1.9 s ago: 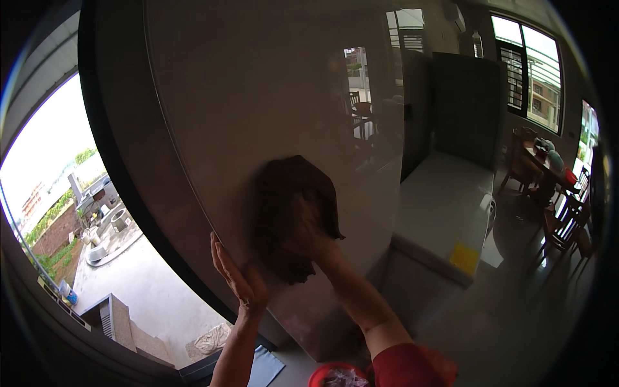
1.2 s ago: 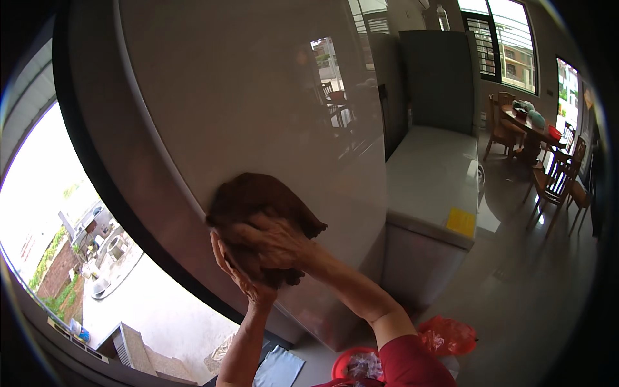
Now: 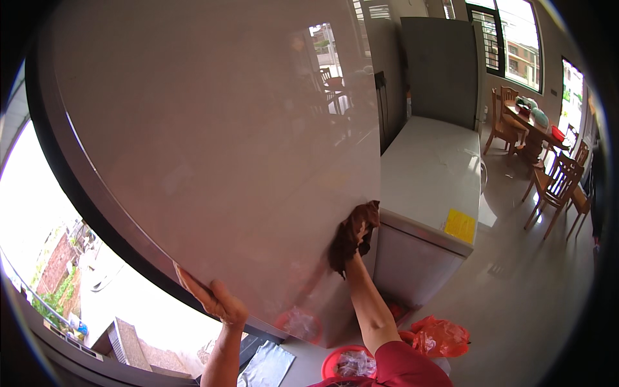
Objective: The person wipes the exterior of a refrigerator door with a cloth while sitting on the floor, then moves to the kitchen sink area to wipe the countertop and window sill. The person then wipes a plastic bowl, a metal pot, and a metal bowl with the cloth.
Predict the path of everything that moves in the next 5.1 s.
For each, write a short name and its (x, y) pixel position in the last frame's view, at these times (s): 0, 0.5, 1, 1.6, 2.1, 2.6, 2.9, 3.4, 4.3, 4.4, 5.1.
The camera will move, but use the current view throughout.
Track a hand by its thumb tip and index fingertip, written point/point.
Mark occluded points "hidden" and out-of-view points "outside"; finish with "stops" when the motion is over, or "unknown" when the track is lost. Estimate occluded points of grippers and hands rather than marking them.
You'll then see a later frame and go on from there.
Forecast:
brown cloth: (354, 235) (265, 227) (359, 222) (341, 300) (303, 268) (256, 262) (215, 260) (214, 184) (293, 301) (301, 307) (242, 270)
left hand: (212, 283)/(178, 264) (212, 278)/(176, 261) (203, 279)/(163, 266) (198, 282)/(156, 269) (209, 277)/(169, 263) (233, 273)/(227, 249) (241, 290)/(236, 260) (275, 304)/(241, 280) (271, 363)/(269, 358) (275, 362)/(273, 357) (279, 366)/(280, 360)
right hand: (345, 215)/(354, 207) (248, 244)/(252, 204) (355, 214)/(365, 207) (334, 290)/(335, 291) (271, 277)/(280, 258) (231, 296)/(213, 266) (205, 267)/(193, 245) (195, 183)/(189, 173) (284, 304)/(274, 299) (290, 309)/(279, 306) (233, 265)/(220, 257)

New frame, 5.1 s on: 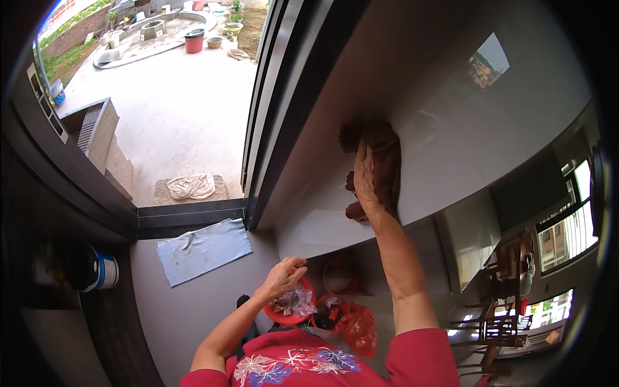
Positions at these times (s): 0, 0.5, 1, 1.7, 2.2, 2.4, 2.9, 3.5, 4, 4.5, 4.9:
brown cloth: (377, 166) (319, 224) (334, 256) (453, 206) (392, 229) (373, 236) (381, 227) (385, 233) (365, 239) (337, 241) (379, 229)
left hand: (305, 270)/(303, 263) (260, 290)/(258, 286) (302, 273)/(300, 261) (369, 216)/(368, 190) (363, 215)/(365, 192) (373, 212)/(373, 191) (328, 241)/(320, 215) (339, 242)/(334, 224) (339, 241)/(334, 225) (315, 227)/(318, 206) (331, 235)/(327, 215)
right hand: (368, 154)/(369, 138) (310, 227)/(311, 224) (343, 253)/(344, 247) (455, 199)/(469, 193) (403, 225)/(407, 226) (387, 230)/(391, 231) (367, 227)/(382, 224) (395, 228)/(402, 227) (375, 234)/(379, 234) (322, 242)/(327, 240) (375, 220)/(391, 219)

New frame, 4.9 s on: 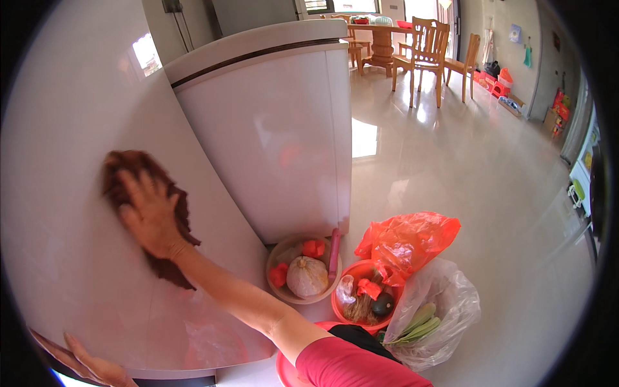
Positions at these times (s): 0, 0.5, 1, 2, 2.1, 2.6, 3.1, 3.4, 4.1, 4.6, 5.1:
brown cloth: (150, 208) (231, 293) (128, 287) (257, 324) (254, 331) (144, 351) outside (111, 334) (214, 354) (236, 348) (192, 349)
right hand: (125, 215)/(126, 177) (220, 270)/(229, 262) (124, 324)/(106, 289) (252, 298)/(256, 294) (248, 310)/(252, 307) (152, 373)/(137, 363) outside/(75, 369) (79, 341)/(42, 312) (83, 332)/(41, 288) (80, 331)/(39, 299) (81, 331)/(41, 291)

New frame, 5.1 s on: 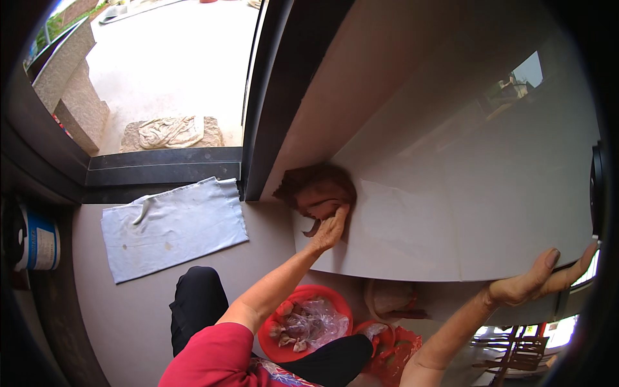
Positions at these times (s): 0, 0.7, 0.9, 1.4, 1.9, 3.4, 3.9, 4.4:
brown cloth: (317, 193) (332, 167) (355, 132) (360, 21) (304, 150) (249, 160) (237, 183) (248, 35)
left hand: (345, 211)/(348, 208) (349, 181)/(349, 177) (374, 139)/(371, 126) (392, 62)/(393, 39) (311, 160)/(316, 147) (256, 157)/(256, 154) (232, 172)/(242, 167) (239, 23)/(259, 12)
right hand: (555, 254)/(590, 238) (546, 251)/(585, 231) (544, 249)/(579, 223) (539, 251)/(578, 230) (544, 257)/(584, 238) (548, 259)/(577, 247) (545, 269)/(576, 250) (539, 254)/(575, 235)

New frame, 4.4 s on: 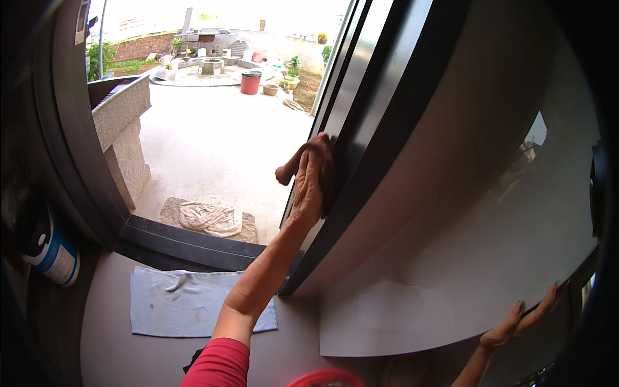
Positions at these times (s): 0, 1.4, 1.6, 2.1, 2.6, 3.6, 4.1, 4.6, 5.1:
brown cloth: (311, 166) (435, 270) (461, 281) (355, 337) (388, 358) (537, 290) (395, 341) (481, 330) (387, 346)
left hand: (307, 157)/(320, 146) (444, 289)/(439, 258) (467, 325)/(479, 302) (366, 344)/(357, 325) (388, 362)/(388, 347) (440, 330)/(437, 286) (436, 327)/(427, 282) (449, 337)/(447, 281) (342, 334)/(343, 309)
right hand: (522, 308)/(554, 283) (519, 301)/(552, 275) (524, 323)/(559, 281) (523, 324)/(561, 280) (506, 331)/(545, 292) (539, 276)/(554, 266) (423, 339)/(423, 339) (461, 334)/(490, 319) (411, 343)/(416, 336)

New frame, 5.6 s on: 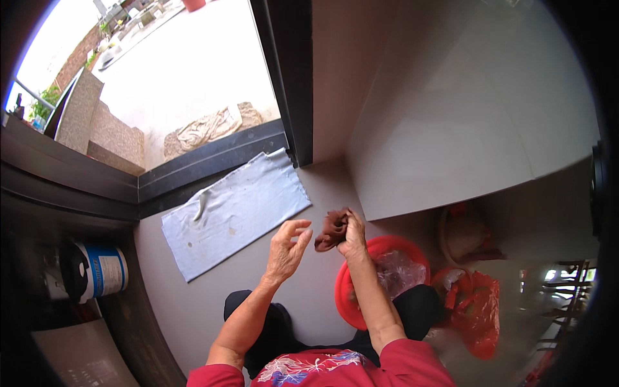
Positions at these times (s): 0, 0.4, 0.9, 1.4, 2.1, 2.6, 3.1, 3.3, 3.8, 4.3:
brown cloth: (333, 229) (390, 124) (324, 173) hidden hidden outside outside hidden hidden hidden
left hand: (307, 232)/(304, 222) (309, 257)/(305, 249) (305, 316)/(303, 311) (211, 343)/(214, 337) (152, 324)/(159, 320) (117, 265)/(127, 264) (92, 246)/(99, 245) (84, 242)/(89, 239) (74, 242)/(80, 240) (58, 228)/(65, 226)
right hand: (354, 205)/(349, 197) (385, 140)/(373, 123) (343, 178)/(315, 167) unknown

